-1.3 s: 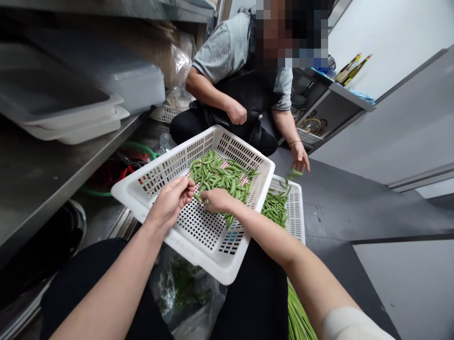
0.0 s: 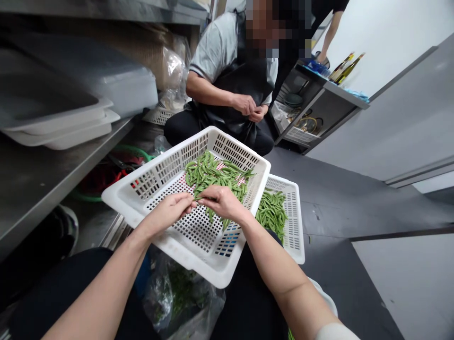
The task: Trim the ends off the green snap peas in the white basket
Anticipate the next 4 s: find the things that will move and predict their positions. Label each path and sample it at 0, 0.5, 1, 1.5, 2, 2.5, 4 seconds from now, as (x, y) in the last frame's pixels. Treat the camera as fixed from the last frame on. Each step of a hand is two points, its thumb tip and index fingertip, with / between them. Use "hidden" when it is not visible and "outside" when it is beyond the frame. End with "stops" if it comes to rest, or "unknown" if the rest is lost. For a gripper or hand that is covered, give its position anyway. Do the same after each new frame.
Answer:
green snap pea pod: (199, 199) (224, 182) (210, 195) (191, 192) hidden hidden hidden
green snap pea pod: hidden hidden hidden hidden hidden (191, 198) (214, 179)
left hand: (197, 200)/(194, 210) (198, 204)/(194, 210) (208, 202)/(190, 212) (185, 182)/(178, 192) (165, 187)/(169, 183) (181, 199)/(178, 209) (189, 185)/(187, 194)
right hand: (197, 202)/(200, 206) (217, 175)/(217, 177) (205, 171)/(206, 194) (180, 186)/(188, 188) (186, 199)/(188, 198) (190, 202)/(195, 201) (207, 162)/(209, 169)

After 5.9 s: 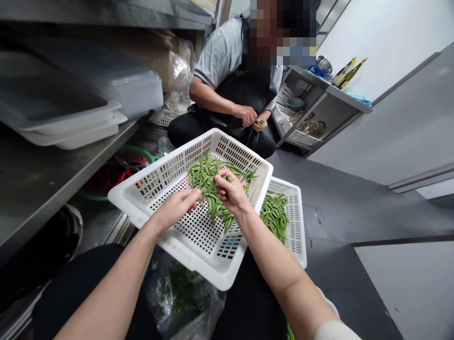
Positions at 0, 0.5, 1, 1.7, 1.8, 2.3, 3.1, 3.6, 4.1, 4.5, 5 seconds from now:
green snap pea pod: (226, 179) (210, 201) (216, 177) hidden hidden hidden hidden hidden hidden hidden hidden
green snap pea pod: hidden hidden hidden (209, 182) (213, 188) (211, 194) (209, 197) (202, 197) (220, 194) (284, 205) hidden
bunch of pea end trimmings: hidden hidden (176, 197) (173, 198) (172, 202) hidden hidden hidden hidden (203, 273) hidden
left hand: (201, 196)/(200, 206) (202, 194)/(193, 208) (186, 181)/(184, 190) (176, 186)/(181, 195) (184, 186)/(182, 199) (205, 202)/(198, 213) (193, 197)/(188, 206) (201, 191)/(191, 204) (207, 190)/(196, 209) (204, 292)/(193, 305) unknown
right hand: (212, 178)/(221, 179) (203, 194)/(205, 202) (209, 168)/(204, 172) (202, 187)/(205, 190) (205, 181)/(212, 186) (206, 184)/(215, 187) (205, 202)/(210, 199) (196, 206)/(204, 203) (215, 193)/(211, 200) (280, 193)/(279, 194) (230, 200)/(227, 199)

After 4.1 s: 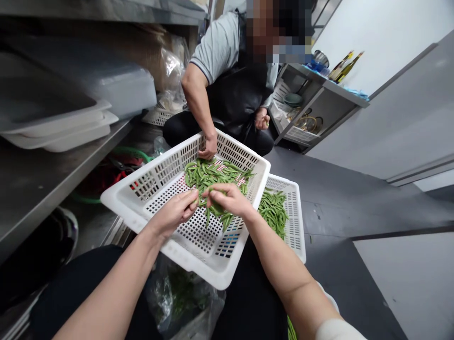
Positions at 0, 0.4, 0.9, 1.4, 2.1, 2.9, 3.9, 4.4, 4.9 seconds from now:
green snap pea pod: (215, 193) (282, 202) hidden hidden hidden hidden hidden hidden hidden
green snap pea pod: hidden hidden hidden (203, 203) (210, 199) (211, 209) (221, 173) hidden hidden
left hand: (201, 190)/(191, 209) (201, 293)/(189, 306) unknown
right hand: (210, 193)/(207, 200) (277, 190)/(276, 191) (227, 199)/(223, 198) (200, 208)/(203, 208) (203, 188)/(202, 189) (208, 206)/(199, 196) (216, 167)/(217, 170) (195, 196)/(201, 199) (199, 188)/(209, 193)

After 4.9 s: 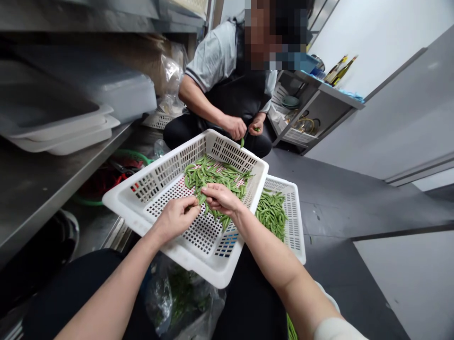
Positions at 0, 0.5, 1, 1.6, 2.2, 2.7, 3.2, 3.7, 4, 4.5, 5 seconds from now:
green snap pea pod: hidden hidden hidden hidden (199, 197) (199, 199) (210, 192) (214, 208) (231, 179) hidden hidden
bunch of pea end trimmings: hidden hidden hidden (172, 195) hidden hidden hidden hidden (185, 192) (172, 197) hidden
left hand: (198, 208)/(189, 217) (181, 197)/(178, 204) (198, 193)/(188, 206) (174, 192)/(178, 184) (189, 195)/(185, 204) (196, 201)/(192, 208) (200, 197)/(198, 207) (204, 202)/(191, 214) (193, 190)/(184, 199) (177, 194)/(179, 194) (187, 191)/(176, 200)
right hand: (198, 189)/(208, 194) (200, 199)/(197, 197) (191, 208)/(199, 207) (193, 206)/(197, 202) (209, 205)/(207, 207) (198, 204)/(202, 209) (213, 179)/(209, 184) (204, 199)/(206, 213) (220, 171)/(223, 178) (203, 201)/(204, 198) (201, 199)/(204, 201)

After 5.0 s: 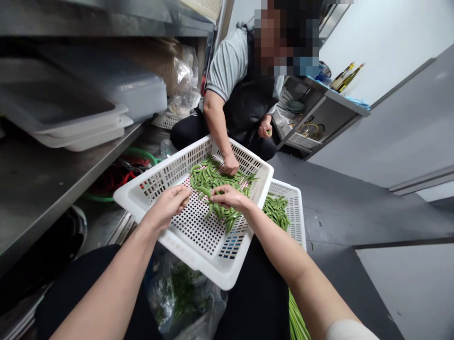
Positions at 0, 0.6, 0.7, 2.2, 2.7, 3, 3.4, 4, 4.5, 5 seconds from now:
green snap pea pod: (205, 192) (207, 198) (207, 198) (214, 204) hidden hidden hidden hidden hidden hidden
green snap pea pod: hidden hidden hidden hidden hidden (212, 189) (206, 201) (214, 200) (213, 196) (209, 201)
left hand: (197, 191)/(186, 200) (203, 197)/(197, 204) (202, 198)/(199, 206) (209, 193)/(200, 205) (185, 193)/(186, 190) (189, 195)/(189, 201) (203, 202)/(200, 211) (210, 209)/(203, 218) (192, 193)/(190, 202) (212, 194)/(199, 207)
right hand: (208, 199)/(211, 201) (212, 205)/(214, 206) (215, 204)/(215, 205) (210, 199)/(212, 199) (208, 200)/(207, 198) (205, 191)/(207, 196) (203, 203)/(210, 206) (210, 184)/(218, 192) (213, 195)/(211, 195) (202, 210)/(209, 211)

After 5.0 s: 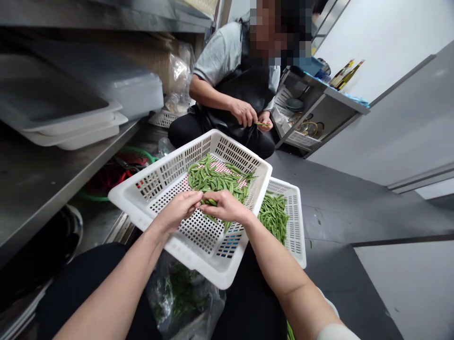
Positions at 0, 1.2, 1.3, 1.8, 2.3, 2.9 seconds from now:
green snap pea pod: hidden (199, 200) (199, 203) (233, 175) (212, 190) (207, 198)
left hand: (207, 193)/(195, 206) (190, 198)/(188, 204) (195, 201)/(189, 210) (200, 213)/(194, 219) (207, 199)/(197, 210) (204, 192)/(192, 201)
right hand: (198, 209)/(205, 210) (202, 206)/(202, 211) (202, 208)/(204, 214) (230, 175)/(223, 176) (218, 174)/(209, 186) (195, 197)/(203, 205)

